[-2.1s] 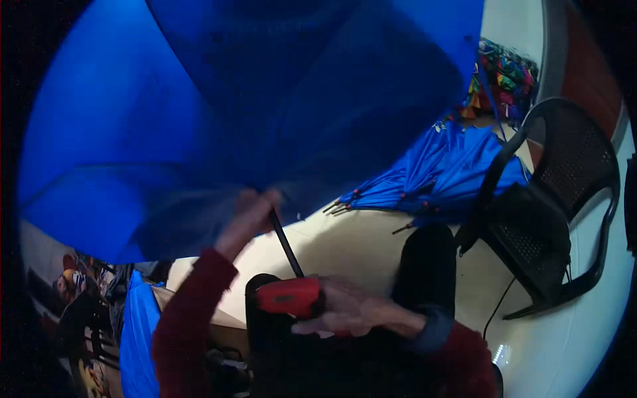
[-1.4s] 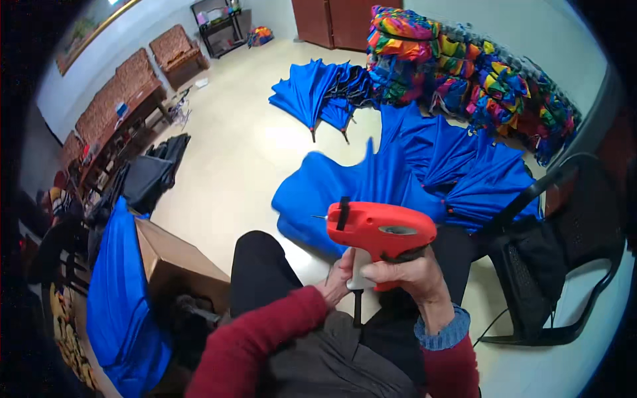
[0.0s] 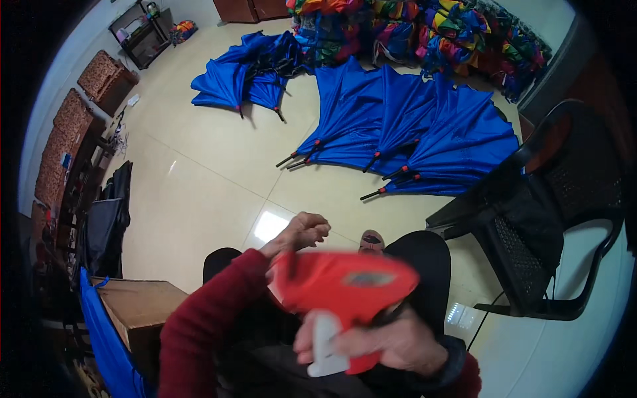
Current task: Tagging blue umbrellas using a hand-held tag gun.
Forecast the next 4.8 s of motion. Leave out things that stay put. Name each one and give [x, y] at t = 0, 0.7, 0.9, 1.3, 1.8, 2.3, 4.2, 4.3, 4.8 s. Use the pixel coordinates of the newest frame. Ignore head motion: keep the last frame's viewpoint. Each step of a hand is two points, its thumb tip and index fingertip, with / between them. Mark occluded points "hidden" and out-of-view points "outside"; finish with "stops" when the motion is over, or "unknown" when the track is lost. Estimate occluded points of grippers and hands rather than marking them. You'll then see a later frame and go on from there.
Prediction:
red tag gun: [343, 297] [466, 198] [477, 194] [474, 199] [469, 219] [445, 204] hidden hidden hidden
blue umbrella: [453, 185] [453, 185] [453, 185] [441, 197] [431, 195] [416, 189] stops
blue umbrella: [463, 134] [463, 134] [463, 134] [463, 134] [463, 134] [463, 134] [463, 134] [456, 144] [454, 175]
left hand: [324, 226]/[327, 229] [363, 205]/[359, 201] [367, 204]/[363, 199] [386, 223]/[384, 225] [374, 246]/[372, 248] [351, 249]/[354, 241] unknown
right hand: [337, 331]/[314, 320] [486, 206]/[459, 198] [497, 207]/[471, 202] [489, 218]/[460, 210] [485, 230]/[458, 221] [457, 206]/[425, 204] [397, 159]/[394, 168] [406, 154]/[399, 162] [399, 234]/[395, 247]

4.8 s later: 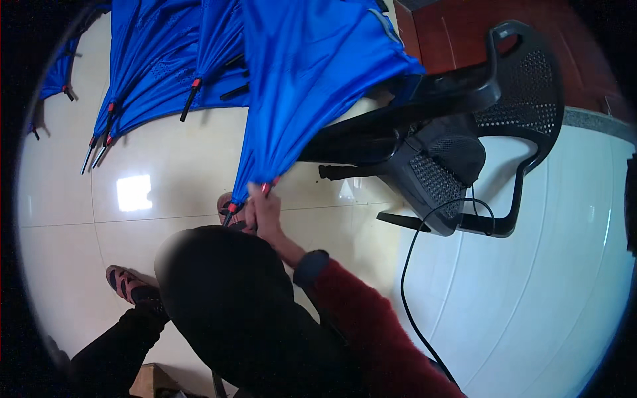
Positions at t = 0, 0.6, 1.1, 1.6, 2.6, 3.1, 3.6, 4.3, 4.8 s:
blue umbrella: [245, 169] hidden hidden hidden hidden hidden hidden hidden [282, 132]
blue umbrella: [314, 75] [242, 75] stops
black plastic chair: [453, 139] [426, 135] [428, 149] [431, 176] [459, 157] [427, 183] stops
right hand: [255, 186]/[258, 205] [372, 212]/[374, 208] [396, 236]/[399, 236] [394, 267]/[395, 264] [314, 177]/[312, 171] [263, 253]/[252, 246] [286, 253]/[278, 243] [252, 202]/[249, 189] [243, 165]/[243, 175]

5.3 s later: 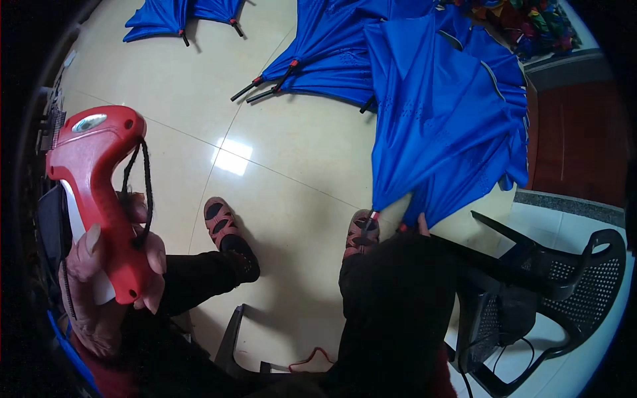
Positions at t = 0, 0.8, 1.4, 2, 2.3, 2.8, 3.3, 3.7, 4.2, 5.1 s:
red tag gun: [95, 179] [92, 177] [80, 198] [96, 165] [102, 149] [109, 137] [93, 165] [87, 190] [101, 166] [118, 133]
blue umbrella: [458, 187] [421, 176] [421, 176] [421, 176] [421, 176] [421, 176] [421, 176] [421, 176] hidden hidden
blue umbrella: [433, 109] [431, 108] [494, 148] [460, 135] [460, 135] [460, 135] [460, 135] [460, 135] hidden hidden
blue umbrella: hidden hidden [409, 36] [409, 36] [409, 36] [393, 65] [377, 79] [520, 117] [485, 154] [485, 154]
left hand: [91, 215]/[132, 204] [83, 211]/[114, 206] [75, 232]/[120, 215] [90, 203]/[132, 203] [94, 177]/[133, 181] [94, 168]/[128, 172] [86, 208]/[124, 201] [86, 221]/[127, 208] [96, 206]/[134, 203] [121, 165]/[131, 164]
right hand: [423, 216]/[409, 219] [377, 166]/[381, 163] [459, 209]/[451, 205] [370, 154]/[362, 161] [380, 107]/[375, 111] [377, 183]/[372, 196] [369, 175]/[375, 188] [444, 214]/[437, 228] [378, 168]/[377, 169] [422, 107]/[414, 106]

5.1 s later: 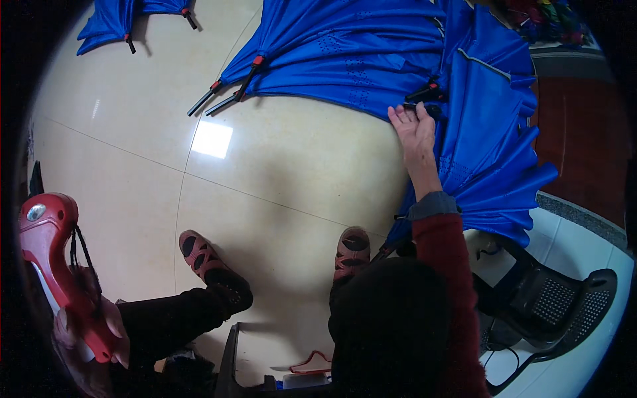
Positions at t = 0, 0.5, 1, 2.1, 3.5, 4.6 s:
red tag gun: [52, 261] [48, 269] [57, 319] hidden [48, 289] hidden
blue umbrella: [488, 154] [489, 174] [488, 172] [573, 171] [491, 147] [491, 147]
blue umbrella: [343, 90] [343, 90] [343, 90] [343, 90] [362, 83] [372, 120]
left hand: [73, 313]/[80, 278] [56, 313]/[77, 277] [75, 357]/[87, 315] unknown
right hand: [420, 104]/[410, 101] [420, 227]/[413, 232] [423, 192]/[423, 204] [462, 249]/[455, 261] [296, 104]/[287, 73] [349, 182]/[347, 176]

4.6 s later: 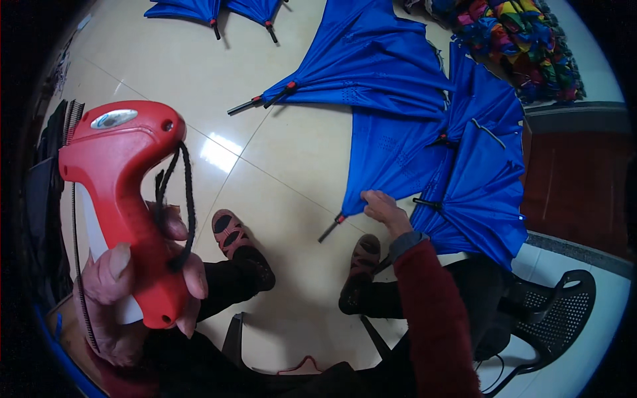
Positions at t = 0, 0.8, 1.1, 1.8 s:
red tag gun: [117, 189] [122, 176] [125, 148] [130, 132]
left hand: [110, 225]/[167, 218] [106, 209]/[157, 196] [112, 197]/[169, 178] [109, 170]/[149, 148]
right hand: [369, 205]/[368, 201] [326, 147]/[325, 150] [290, 120]/[290, 119] [315, 102]/[312, 107]

